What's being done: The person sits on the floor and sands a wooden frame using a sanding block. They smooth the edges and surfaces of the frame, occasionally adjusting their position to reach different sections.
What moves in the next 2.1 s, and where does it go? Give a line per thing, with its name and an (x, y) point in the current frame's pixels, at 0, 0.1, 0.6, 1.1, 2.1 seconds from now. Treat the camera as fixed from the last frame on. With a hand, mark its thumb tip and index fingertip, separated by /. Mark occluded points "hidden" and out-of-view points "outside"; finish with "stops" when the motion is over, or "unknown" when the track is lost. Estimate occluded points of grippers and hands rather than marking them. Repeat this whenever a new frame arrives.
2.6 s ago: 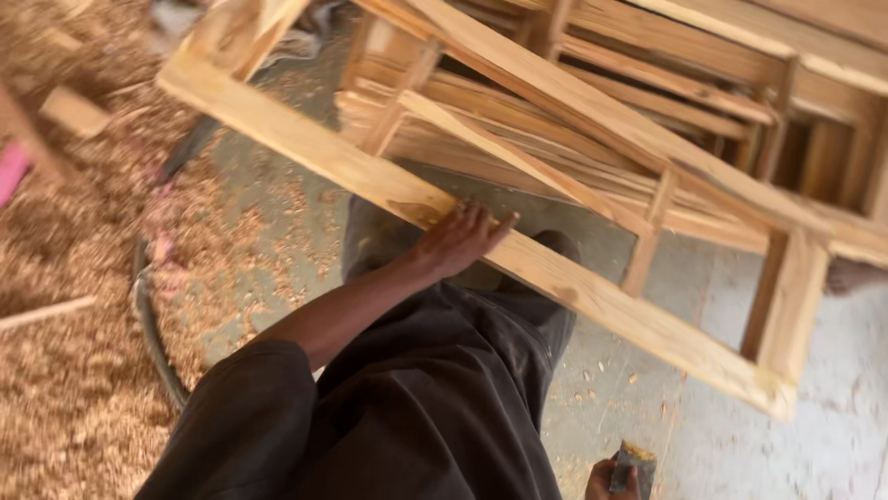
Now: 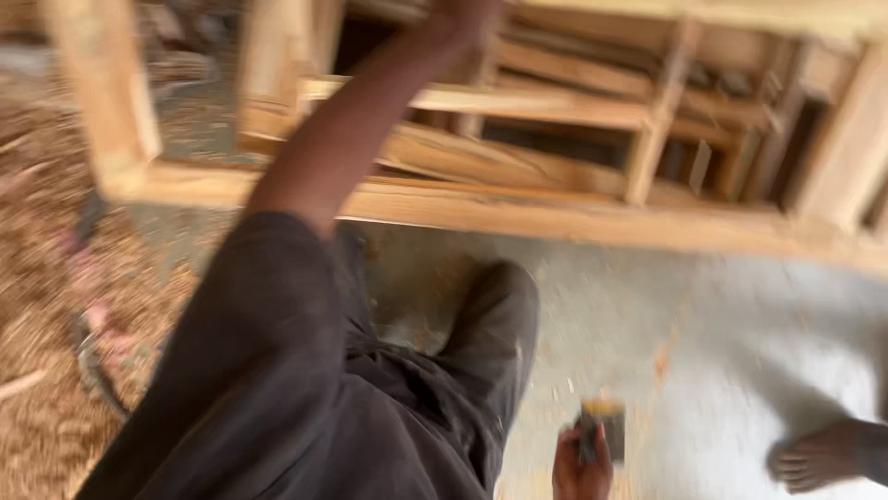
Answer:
wooden frame with crossbars: (472, 100) (451, 112) (441, 111) stops
metal scraper with yellow putty: (602, 431) (601, 431) (602, 355) (536, 318) (517, 303)
left hand: (422, 9)/(412, 15) (429, 22)/(419, 27) (487, 267)/(483, 264) (504, 325)/(511, 314) (502, 327)/(506, 306)
right hand: (605, 429)/(601, 416) (604, 433)/(602, 420) (610, 369)/(609, 353) (528, 326)/(543, 306) (514, 322)/(540, 292)

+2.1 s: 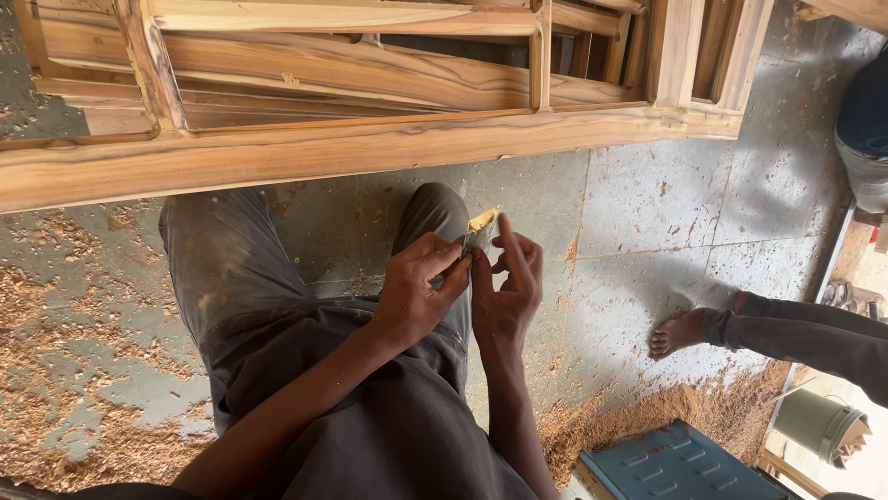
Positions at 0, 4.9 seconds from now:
metal scraper with yellow putty: (480, 233) outside
left hand: (470, 261)/(469, 238) outside
right hand: (477, 253)/(500, 217) outside

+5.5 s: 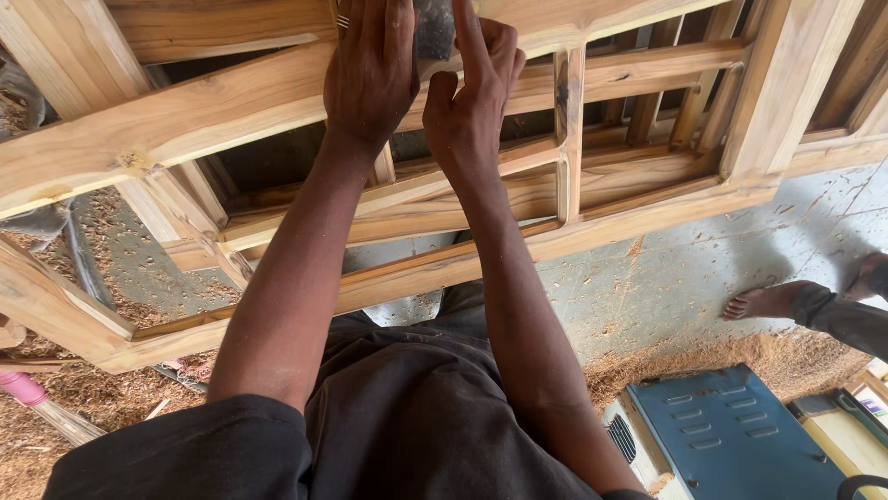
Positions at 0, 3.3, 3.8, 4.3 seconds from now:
right hand: (455, 77)/outside (766, 187)/(723, 170) (790, 196)/(739, 161) (655, 283)/(666, 253)

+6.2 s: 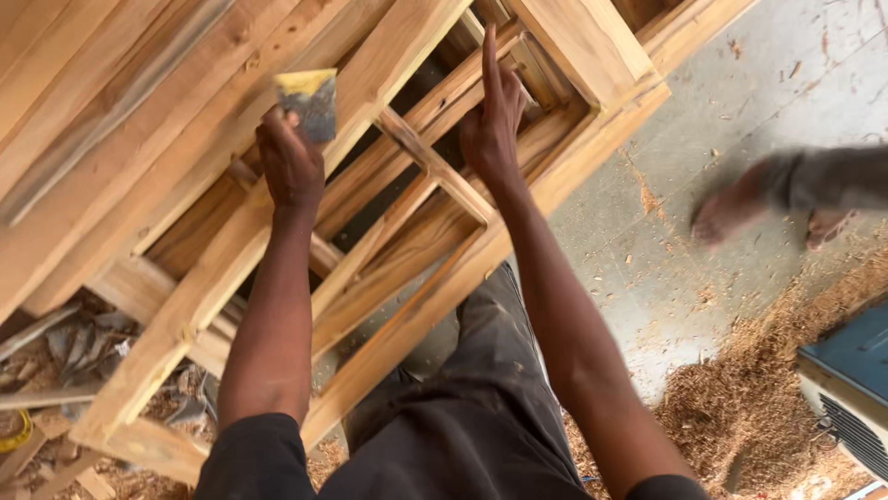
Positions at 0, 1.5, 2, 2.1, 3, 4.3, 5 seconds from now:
metal scraper with yellow putty: (308, 106) (303, 89) (260, 76) (258, 73) (264, 74) (401, 307) (246, 374)
left hand: (294, 116)/(284, 108) (284, 97)/(277, 91) (239, 88)/(235, 80) (237, 85)/(233, 76) (244, 86)/(238, 77) (389, 322)/(385, 312) (262, 386)/(241, 383)
right hand: (487, 118)/(492, 38) (515, 66)/outside (348, 128)/(364, 74) (352, 134)/(366, 75) (349, 139)/(368, 82) (437, 340)/(407, 288) (258, 391)/(217, 374)

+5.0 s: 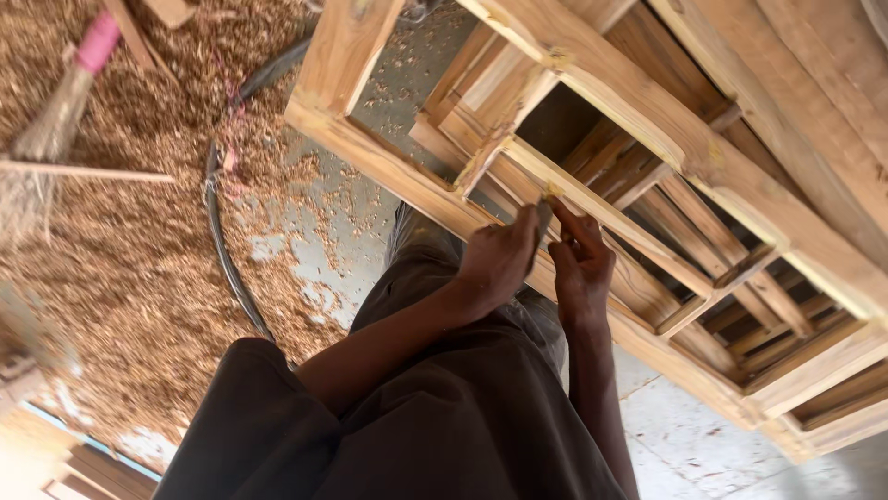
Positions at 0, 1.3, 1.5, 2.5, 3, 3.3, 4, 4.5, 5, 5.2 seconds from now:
metal scraper with yellow putty: (542, 219) (279, 44) (278, 45) (281, 44) (280, 45) (282, 49) (297, 67) (290, 59) (287, 58) (275, 58)
left hand: (531, 238)/(528, 216) (269, 54)/(273, 58) (266, 53)/(272, 59) (276, 55)/(275, 61) (274, 54)/(274, 61) (275, 59)/(275, 64) (292, 70)/(278, 73) (278, 59)/(282, 65) (266, 68)/(264, 69) (269, 89)/(254, 74)
right hand: (554, 247)/(557, 202) outside (326, 11)/outside (345, 5)/outside outside outside (329, 103)/(357, 65) (297, 170)/(339, 124) (333, 183)/(319, 167) (356, 127)/(332, 61)

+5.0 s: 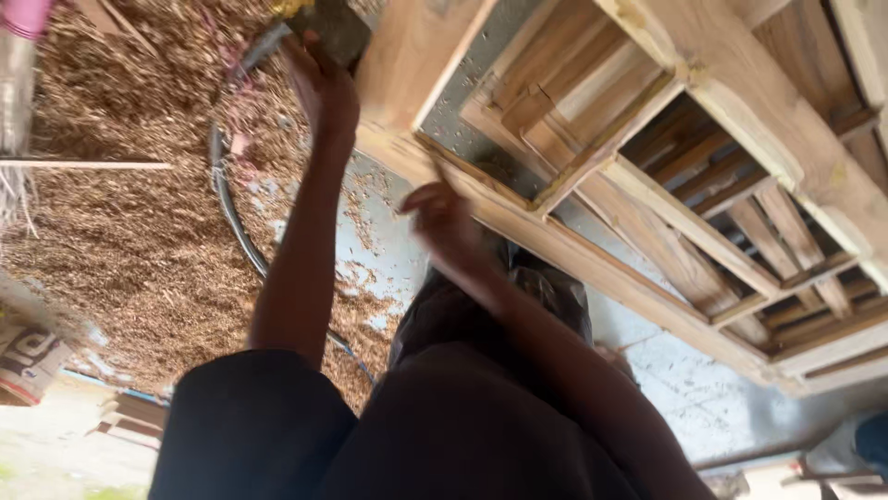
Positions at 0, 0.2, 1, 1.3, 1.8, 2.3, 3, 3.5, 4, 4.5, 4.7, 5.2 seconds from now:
metal scraper with yellow putty: (327, 24) (338, 45) (432, 125) (383, 127) (319, 121) (325, 122) (328, 125) (328, 128) (325, 123) (320, 115) stops
left hand: (306, 41)/(290, 31) (332, 86)/(308, 62) (446, 171)/(405, 138) (382, 158)/(367, 140) (304, 145)/(299, 134) (309, 144)/(304, 135) (314, 145)/(319, 133) (314, 145)/(318, 137) (314, 142)/(323, 131) (308, 130)/(321, 120) (304, 123)/(318, 105) (310, 129)/(305, 119)
right hand: (417, 208)/(406, 194) (473, 169)/(466, 102) (455, 189)/(434, 124) (450, 192)/(446, 137) (424, 199)/(430, 130) (411, 199)/(425, 124) (424, 196)/(425, 122) (445, 192)/(440, 130) (380, 191)/(418, 123) (426, 200)/(441, 134) (457, 221)/(462, 180) (555, 258)/(583, 224)

